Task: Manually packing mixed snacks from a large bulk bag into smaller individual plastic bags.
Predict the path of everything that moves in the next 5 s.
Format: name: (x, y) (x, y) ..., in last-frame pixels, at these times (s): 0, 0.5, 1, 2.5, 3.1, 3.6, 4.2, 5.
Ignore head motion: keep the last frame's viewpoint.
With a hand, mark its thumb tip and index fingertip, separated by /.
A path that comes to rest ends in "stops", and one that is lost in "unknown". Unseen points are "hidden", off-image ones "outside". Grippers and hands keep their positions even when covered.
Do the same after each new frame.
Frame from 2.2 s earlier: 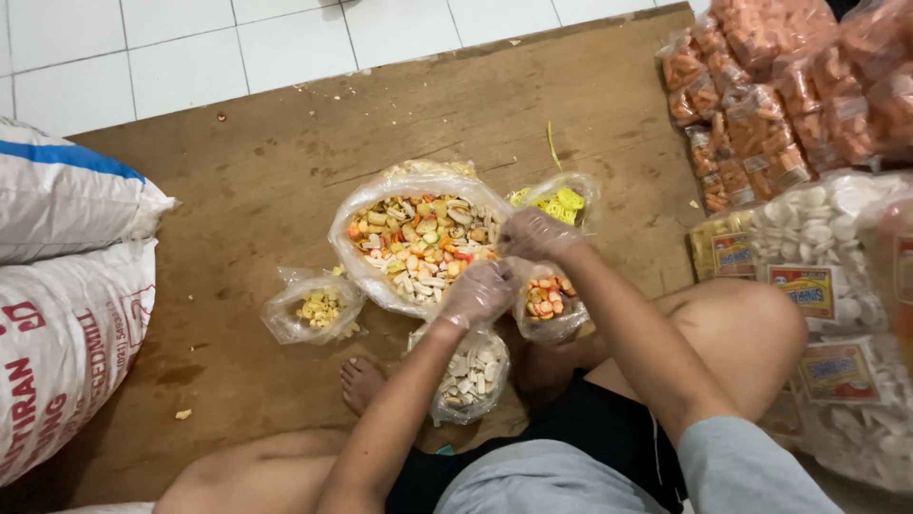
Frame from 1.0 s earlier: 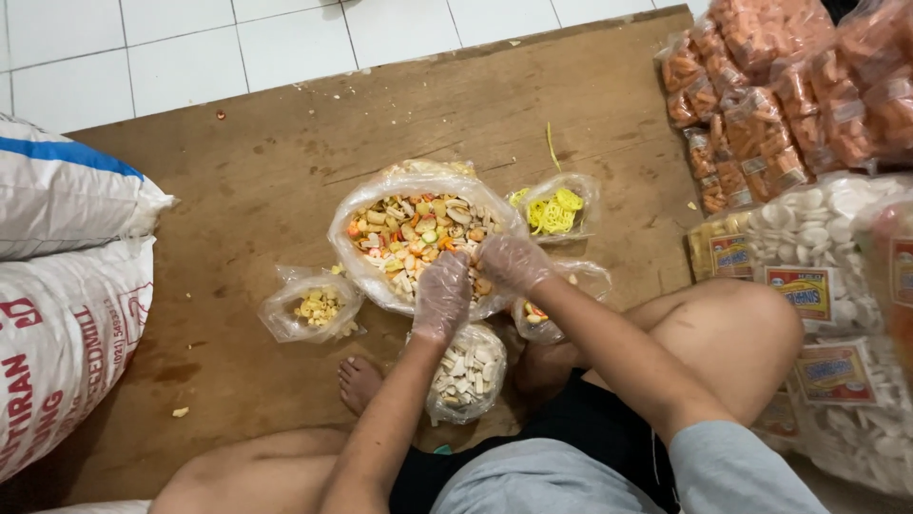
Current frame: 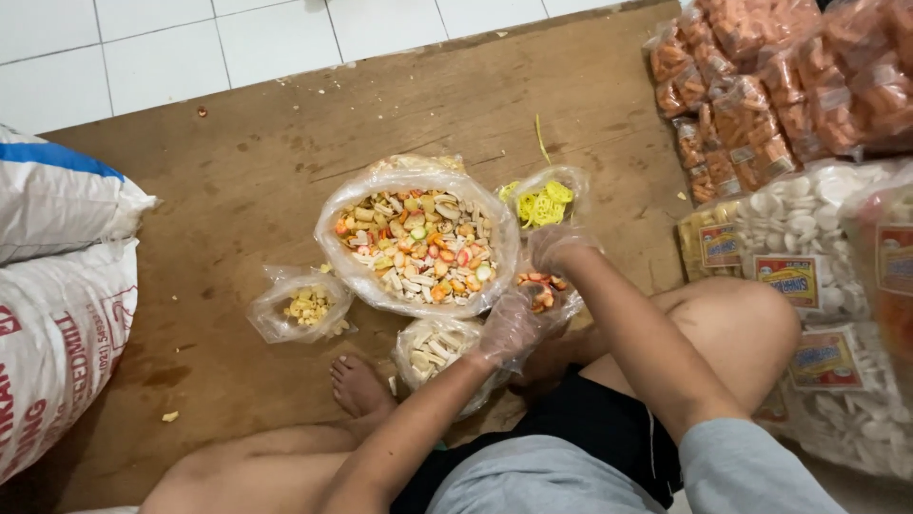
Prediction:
orange and white round crackers: hidden hidden (472, 239) (486, 249) (522, 258) (553, 265) hidden hidden
left hand: (558, 295)/(566, 287) (462, 266)/(460, 268) (449, 276)/(450, 280) (440, 256)/(440, 262) (474, 266)/(472, 274) (564, 315)/(561, 319) (535, 290)/(535, 293) (491, 285)/(489, 292)
right hand: (541, 266)/(546, 269) (513, 262)/(522, 256) (465, 263)/(471, 269) (497, 245)/(500, 251) (499, 251)/(500, 256) (552, 263)/(551, 267) (518, 282)/(531, 273) (485, 269)/(490, 275)

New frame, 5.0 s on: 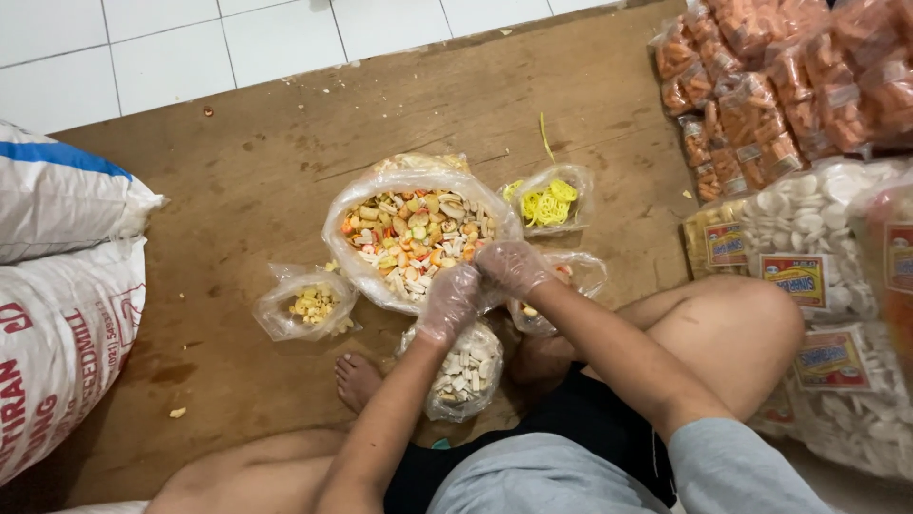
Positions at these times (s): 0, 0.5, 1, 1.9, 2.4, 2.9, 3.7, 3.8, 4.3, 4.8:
left hand: (490, 284)/(488, 291) (524, 291)/(522, 295) (560, 296)/(558, 313) (449, 291)/(430, 298) (451, 309)/(442, 314) (492, 277)/(491, 274) (517, 286)/(510, 291) (492, 273)/(486, 277) (441, 271)/(433, 262) (437, 280)/(437, 280)
right hand: (485, 268)/(490, 274) (505, 253)/(514, 255) (558, 272)/(557, 267) (467, 282)/(484, 277) (460, 295)/(472, 297) (542, 257)/(544, 255) (533, 290)/(537, 282) (514, 282)/(517, 268) (468, 251)/(474, 257) (471, 265)/(481, 265)

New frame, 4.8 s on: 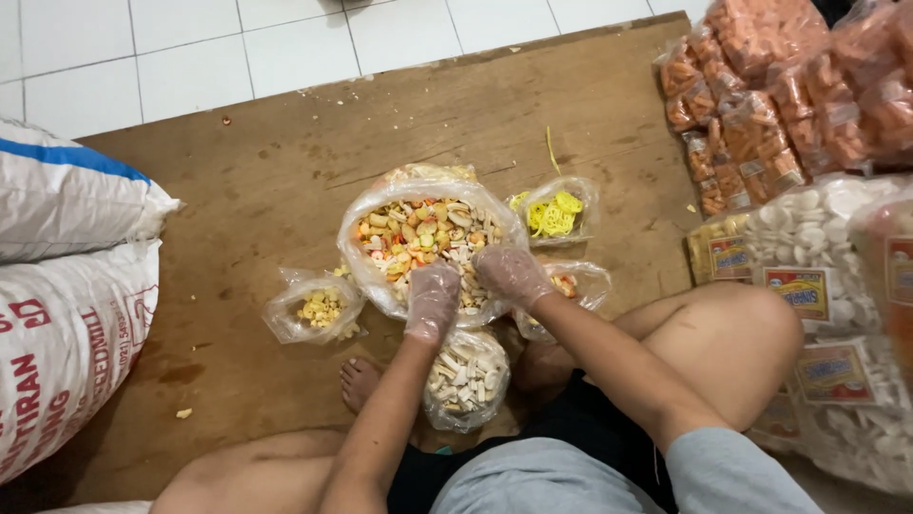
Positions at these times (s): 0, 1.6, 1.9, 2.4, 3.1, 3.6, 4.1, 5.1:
orange and white round crackers: hidden hidden hidden (419, 255) (485, 270) (504, 282) (563, 299) hidden
left hand: (446, 287)/(447, 288) (399, 256)/(414, 246) (413, 249)/(419, 245) (433, 248)/(435, 252) (488, 258)/(496, 256) (510, 271)/(511, 267) (585, 301)/(570, 265) (431, 274)/(428, 277)
right hand: (481, 274)/(490, 274) (504, 265)/(512, 273) (481, 261)/(487, 264) (478, 248)/(471, 244) (508, 249)/(498, 249) (533, 273)/(535, 273) (573, 299)/(570, 291) (466, 279)/(476, 279)

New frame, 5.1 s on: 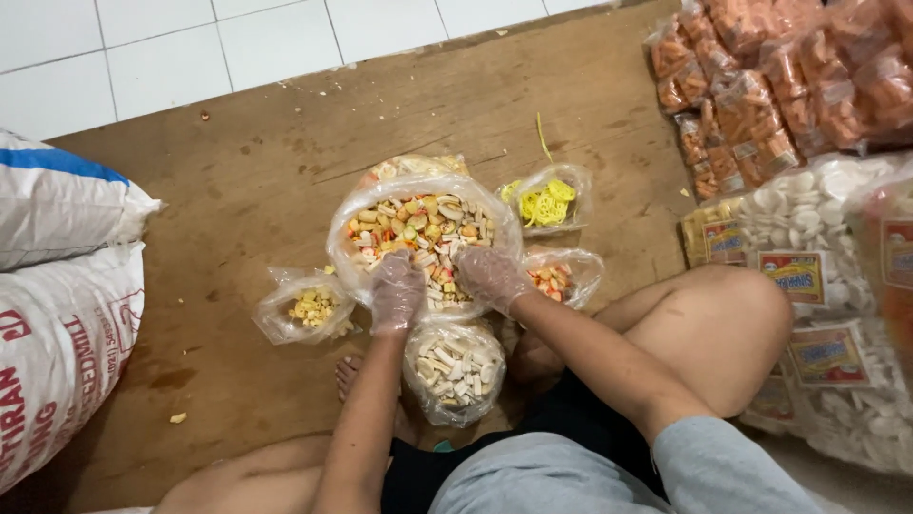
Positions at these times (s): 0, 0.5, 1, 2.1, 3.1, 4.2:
orange and white round crackers: hidden (408, 261) (407, 257) (409, 253) (525, 284) hidden
orange and white round crackers: hidden hidden hidden (440, 235) (548, 278) hidden
left hand: (422, 270)/(420, 273) (412, 264)/(419, 262) (415, 259)/(418, 250) (419, 256)/(422, 250) (537, 288)/(540, 276) (413, 267)/(396, 243)
right hand: (459, 273)/(469, 273) (464, 258)/(470, 255) (469, 240)/(471, 241) (446, 242)/(445, 234) (551, 277)/(555, 276) (453, 258)/(427, 227)

